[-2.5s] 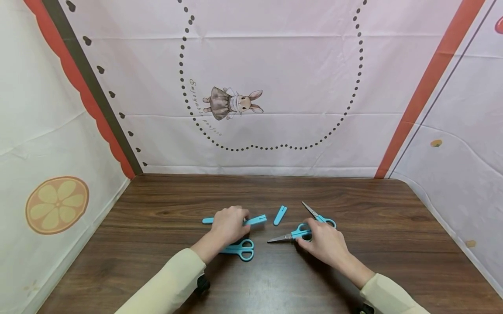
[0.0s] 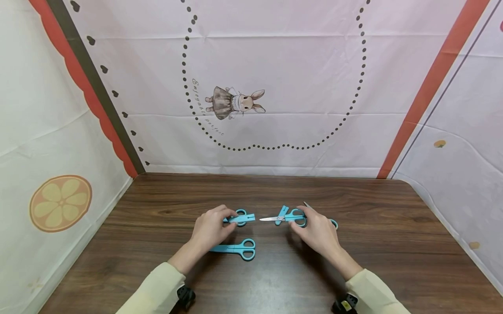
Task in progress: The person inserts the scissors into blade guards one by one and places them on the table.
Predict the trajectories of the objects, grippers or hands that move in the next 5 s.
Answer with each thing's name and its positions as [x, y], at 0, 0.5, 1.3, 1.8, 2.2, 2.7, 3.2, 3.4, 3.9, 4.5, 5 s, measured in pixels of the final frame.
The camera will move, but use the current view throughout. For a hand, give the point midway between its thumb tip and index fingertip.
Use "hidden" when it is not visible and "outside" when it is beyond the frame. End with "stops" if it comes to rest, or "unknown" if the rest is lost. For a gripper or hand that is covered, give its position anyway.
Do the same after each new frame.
blue-handled scissors: [284, 218] [282, 217] [277, 215] [274, 215] stops
blue blade guard: [244, 218] [247, 220] [250, 218] [253, 217] [255, 216] [255, 216] [256, 218] [256, 217] [258, 217] [259, 218] [262, 219]
left hand: [233, 221] [236, 223] [240, 220] [243, 220] [244, 220] [245, 220] [245, 221] [245, 220] [248, 220] [250, 221] [252, 223]
right hand: [291, 215] [288, 215] [283, 213] [280, 213] [278, 212] [278, 212] [278, 214] stops

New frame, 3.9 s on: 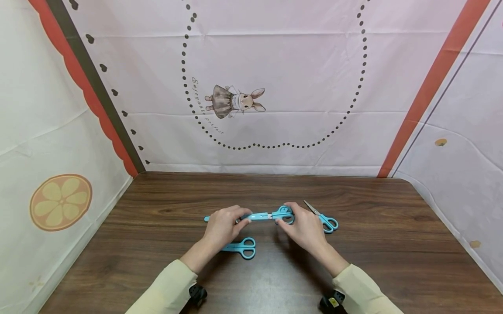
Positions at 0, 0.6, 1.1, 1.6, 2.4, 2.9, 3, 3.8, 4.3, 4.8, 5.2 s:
blue-handled scissors: [274, 215] [274, 216] [273, 217] [272, 220] [271, 226] [275, 227] [276, 227] [279, 229] [281, 231] stops
blue blade guard: [258, 216] [259, 217] [262, 218] [260, 221] [259, 225] [263, 227] [264, 227] [267, 228] [269, 230] stops
left hand: [248, 219] [250, 220] [252, 222] [250, 224] [249, 226] [253, 227] [254, 227] [257, 228] [259, 231] stops
right hand: [278, 213] [277, 214] [275, 215] [273, 217] [274, 226] [280, 230] [281, 231] [287, 232] [289, 234] stops

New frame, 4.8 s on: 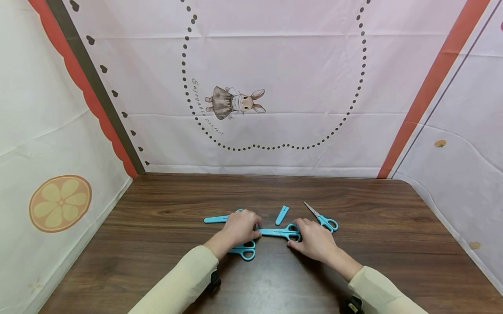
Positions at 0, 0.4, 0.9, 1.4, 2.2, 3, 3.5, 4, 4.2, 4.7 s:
left hand: [259, 233] [259, 233] [258, 233] [259, 233] [258, 234] [258, 234] [258, 234] [260, 230] [262, 227] [266, 223]
right hand: [289, 236] [290, 238] [290, 239] [289, 238] [290, 239] [290, 234] [292, 232] [295, 230] [296, 229] [300, 225]

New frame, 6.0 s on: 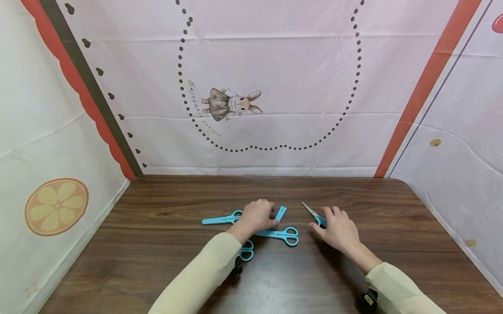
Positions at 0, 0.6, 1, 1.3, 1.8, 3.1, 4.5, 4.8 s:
right hand: [315, 218] [318, 221] [319, 224] [320, 225] [321, 223] [326, 217] stops

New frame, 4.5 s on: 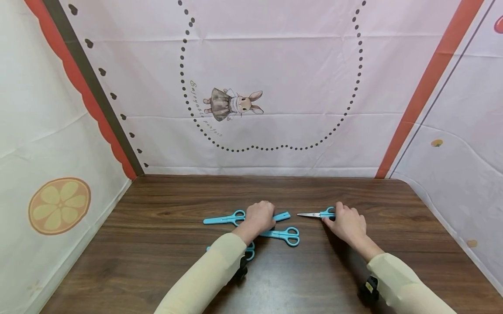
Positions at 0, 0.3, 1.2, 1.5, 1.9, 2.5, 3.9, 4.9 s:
blue-handled scissors: [320, 215] [320, 214] [319, 214] [318, 212] [317, 212] [310, 212] [297, 211] [291, 215]
blue blade guard: [281, 217] [280, 216] [279, 217] [276, 216] [271, 218] [264, 218] [250, 217] [247, 220]
left hand: [269, 222] [268, 222] [267, 220] [266, 219] [261, 219] [254, 220] [239, 220] [236, 222]
right hand: [329, 217] [329, 215] [328, 215] [328, 215] [325, 213] [319, 212] [305, 210] [297, 214]

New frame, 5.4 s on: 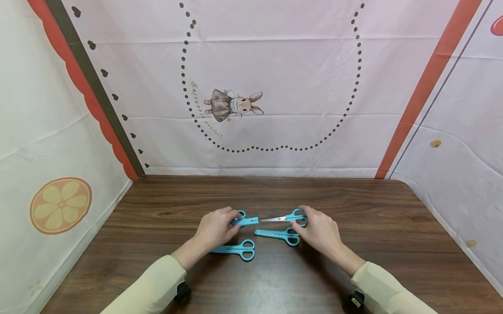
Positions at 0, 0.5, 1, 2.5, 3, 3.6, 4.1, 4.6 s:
blue blade guard: [248, 222] [250, 222] [251, 222] [257, 221] [259, 222] [259, 221] [261, 221] [263, 220]
left hand: [237, 224] [238, 225] [239, 225] [246, 223] [247, 224] [248, 224] [250, 224] [252, 223]
right hand: [293, 216] [292, 216] [290, 217] [283, 218] stops

